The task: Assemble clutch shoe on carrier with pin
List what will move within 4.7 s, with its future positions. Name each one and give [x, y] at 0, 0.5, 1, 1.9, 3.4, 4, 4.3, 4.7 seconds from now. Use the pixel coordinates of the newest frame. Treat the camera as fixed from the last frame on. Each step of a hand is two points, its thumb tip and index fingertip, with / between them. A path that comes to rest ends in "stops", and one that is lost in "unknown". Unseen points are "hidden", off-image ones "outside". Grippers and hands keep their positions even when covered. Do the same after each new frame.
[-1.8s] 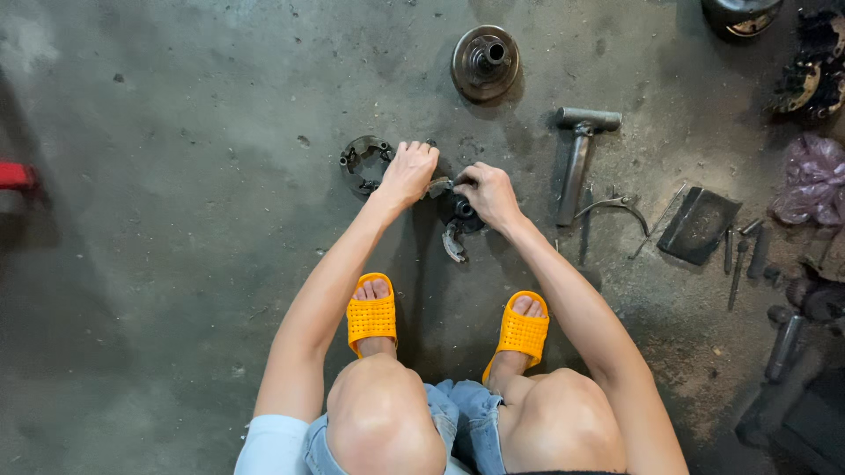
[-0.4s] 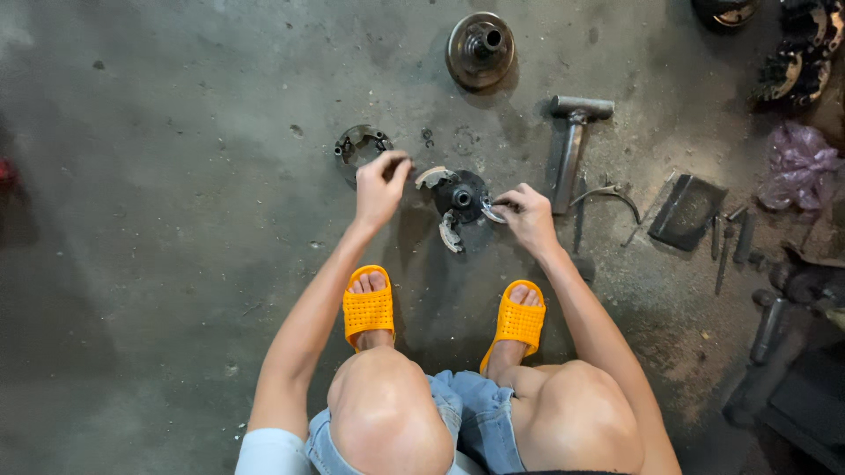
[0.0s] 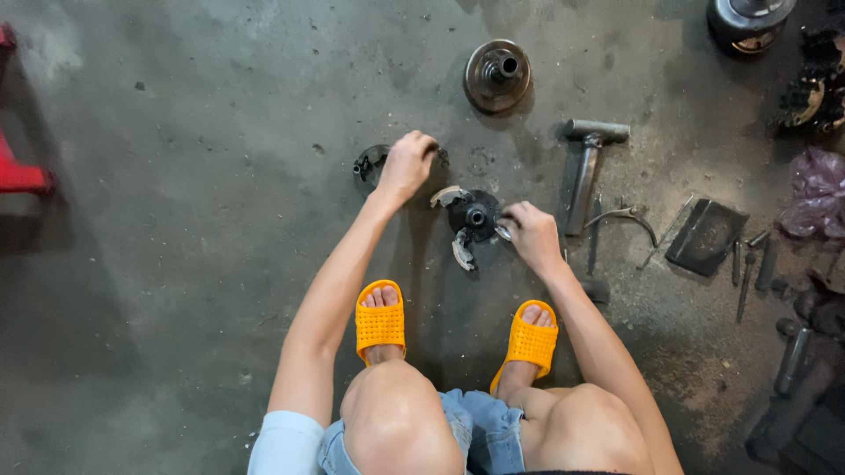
metal slip-joint pliers: [626, 215] [626, 215] [626, 215] [626, 215] [635, 214] [674, 198] [819, 201] [569, 177]
small retaining clip: hidden hidden hidden hidden hidden [438, 141] [459, 164] [470, 182]
left hand: [434, 153]/[436, 147] [442, 161]/[437, 152] [461, 242]/[460, 240] [460, 235]/[460, 231] [435, 155]/[435, 144] [433, 147]/[441, 138] [457, 168]/[461, 159] [468, 187]/[471, 177]
right hand: [500, 221]/[503, 215] [498, 219]/[503, 208] [464, 241]/[464, 236] [466, 238]/[471, 233] [647, 219]/[655, 211] [679, 217]/[693, 206] outside/[807, 194] [550, 183]/[547, 193]

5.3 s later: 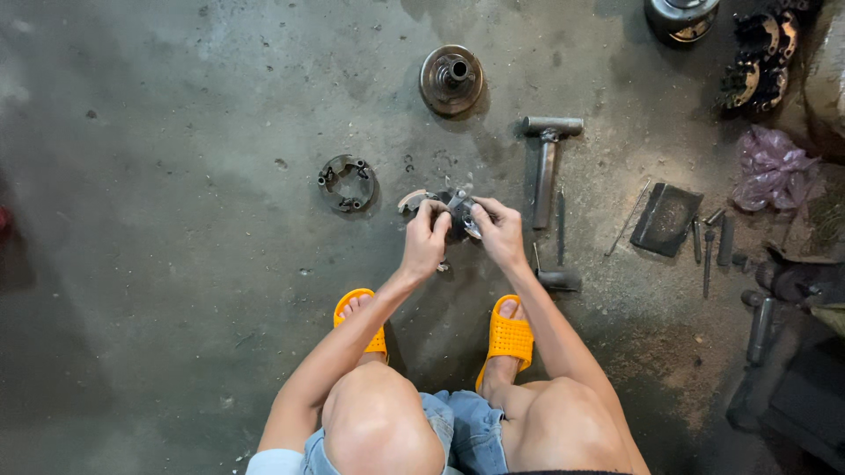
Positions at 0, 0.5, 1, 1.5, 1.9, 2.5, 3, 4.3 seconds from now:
metal slip-joint pliers: [467, 205] [543, 189] [455, 218] [450, 217] [450, 218] [464, 208] [467, 234] [453, 210]
left hand: [443, 211]/[445, 215] [453, 222]/[456, 215] [433, 203]/[430, 197] [436, 206]/[435, 203] [436, 208]/[433, 206] [440, 215]/[439, 215] [435, 190]/[429, 190] [436, 204]/[433, 196]
right hand: [474, 207]/[468, 198] [525, 189]/[532, 175] [454, 220]/[456, 239] [451, 222]/[459, 245] [452, 222]/[458, 247] [443, 220]/[446, 221] [465, 236]/[465, 235] [453, 207]/[452, 209]

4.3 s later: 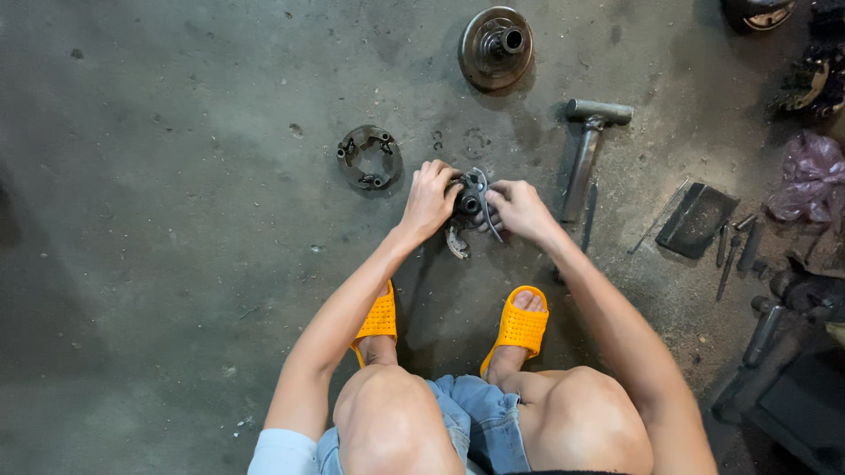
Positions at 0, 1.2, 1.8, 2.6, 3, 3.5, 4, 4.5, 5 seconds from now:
metal slip-joint pliers: [486, 202] [490, 198] [490, 193] [495, 182] [478, 159] [505, 148] [561, 156] [476, 198] [472, 199]
small retaining clip: [437, 135] [437, 135] [437, 135] [437, 135] [437, 135] [437, 135] [443, 152] [450, 171] [457, 183]
left hand: [461, 188]/[458, 179] [459, 192]/[462, 178] [459, 193]/[461, 178] [449, 204]/[440, 180] [448, 202]/[439, 178] [447, 175]/[442, 158] [430, 146]/[435, 143] [451, 178]/[450, 153] [458, 190]/[455, 173]
right hand: [482, 195]/[478, 195] [479, 190]/[483, 206] [484, 186]/[494, 199] [486, 174]/[495, 178] [479, 167]/[479, 169] [503, 166]/[505, 149] [543, 176]/[529, 193] [476, 203]/[470, 219] [473, 207]/[484, 226]

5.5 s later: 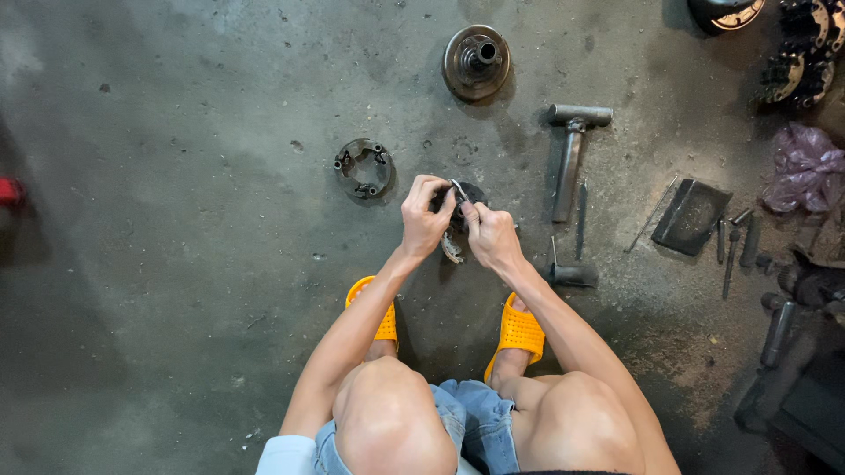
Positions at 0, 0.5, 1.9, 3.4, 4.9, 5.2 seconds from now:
clutch carrier with three pivoting shoes: [458, 214] [458, 214] [468, 229] stops
metal slip-joint pliers: [466, 201] [483, 204] [518, 217] [502, 209] [506, 175] [486, 198]
left hand: [451, 189]/[449, 187] [461, 190]/[460, 190] [472, 202]/[465, 195] [470, 215]/[472, 202] [455, 219]/[449, 200] [456, 222]/[448, 200]
right hand: [465, 206]/[475, 225] [480, 213]/[486, 229] [504, 224]/[497, 238] [495, 205]/[502, 214] [506, 181]/[501, 179] [487, 206]/[489, 216]

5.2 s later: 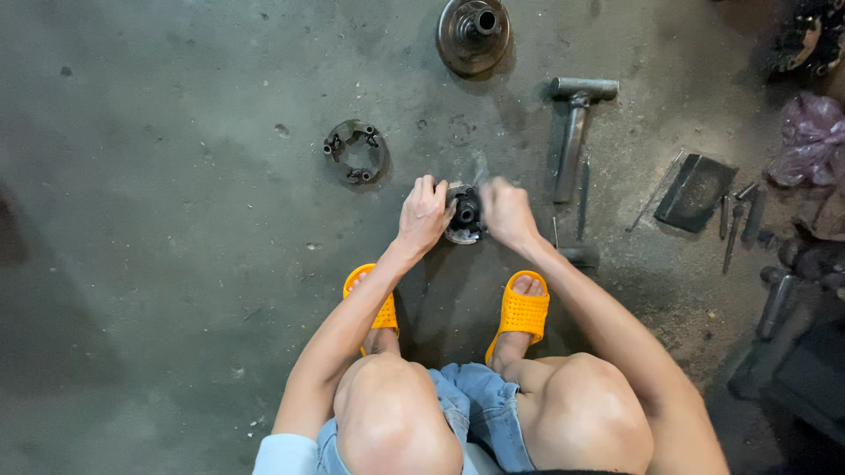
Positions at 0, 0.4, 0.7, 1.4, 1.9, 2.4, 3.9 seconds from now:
metal slip-joint pliers: [483, 182] [540, 177] [499, 215] [473, 188] [464, 182] [467, 185] [487, 190]
small retaining clip: [422, 124] [428, 132] [433, 139] [446, 156] [455, 165] [456, 173] [459, 200]
left hand: [452, 207]/[444, 185] [419, 132]/[420, 126] [422, 117]/[424, 120] [447, 160]/[446, 147] [455, 167]/[452, 163] [456, 174]/[454, 173] [454, 202]/[454, 202]
right hand: [484, 191]/[487, 201] [519, 177]/[518, 172] [484, 222]/[482, 230] [475, 193]/[477, 215] [468, 189]/[467, 214] [470, 191]/[473, 216] [481, 197]/[482, 214]

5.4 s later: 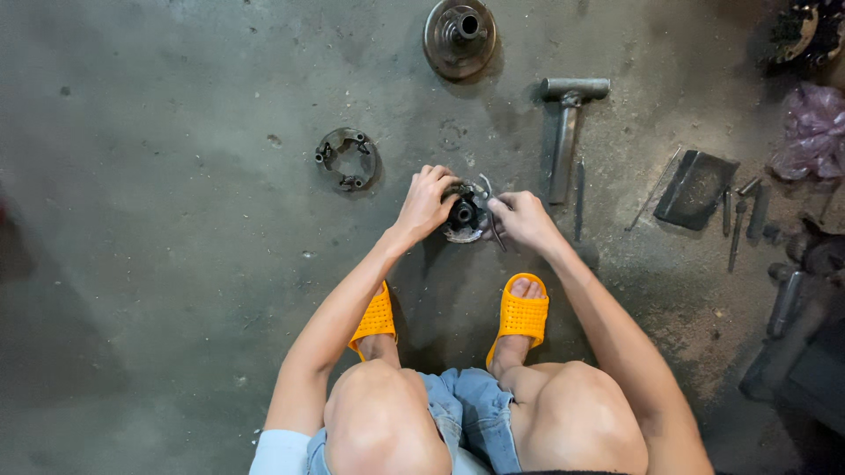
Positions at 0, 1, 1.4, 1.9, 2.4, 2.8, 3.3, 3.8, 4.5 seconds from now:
clutch carrier with three pivoting shoes: [465, 214] [465, 214] [466, 214] [466, 211] [465, 213] [460, 190] stops
metal slip-joint pliers: [492, 208] [493, 198] [494, 198] [492, 171] [504, 150] [530, 86] stops
dark metal ring plate: [346, 158] [346, 158] [346, 158] [346, 158] [346, 158] [346, 158] [346, 158] [358, 179] [395, 204]
left hand: [457, 198]/[458, 185] [457, 199]/[460, 187] [457, 200]/[460, 187] [446, 209]/[435, 187] [446, 205]/[434, 187] [461, 170]/[452, 151] [453, 236]/[456, 223] [351, 181]/[343, 167] [364, 205]/[376, 197]
right hand: [486, 202]/[485, 210] [479, 195]/[488, 214] [482, 190]/[496, 197] [489, 166]/[496, 184] [497, 165]/[502, 168] [474, 167]/[499, 153] [504, 178]/[526, 162] [457, 133]/[456, 119] [404, 210]/[402, 199]

